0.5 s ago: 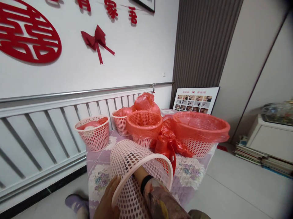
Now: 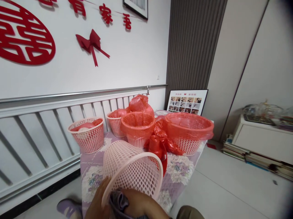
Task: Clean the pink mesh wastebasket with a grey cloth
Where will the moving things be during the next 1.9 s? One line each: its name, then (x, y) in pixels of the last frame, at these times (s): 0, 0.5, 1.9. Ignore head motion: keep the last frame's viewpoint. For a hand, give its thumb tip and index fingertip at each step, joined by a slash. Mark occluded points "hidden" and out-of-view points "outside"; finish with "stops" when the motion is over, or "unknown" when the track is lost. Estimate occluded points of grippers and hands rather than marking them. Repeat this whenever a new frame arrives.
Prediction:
grey cloth: (119, 203) (128, 170) (142, 169)
right hand: (122, 214)/(113, 202) (130, 170)/(126, 161) (149, 175)/(141, 165)

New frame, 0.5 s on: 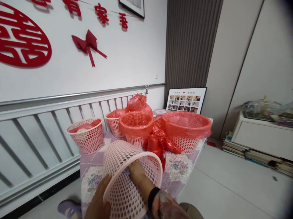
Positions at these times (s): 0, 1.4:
grey cloth: (127, 170) (140, 169)
right hand: (129, 170)/(125, 161) (147, 175)/(139, 165)

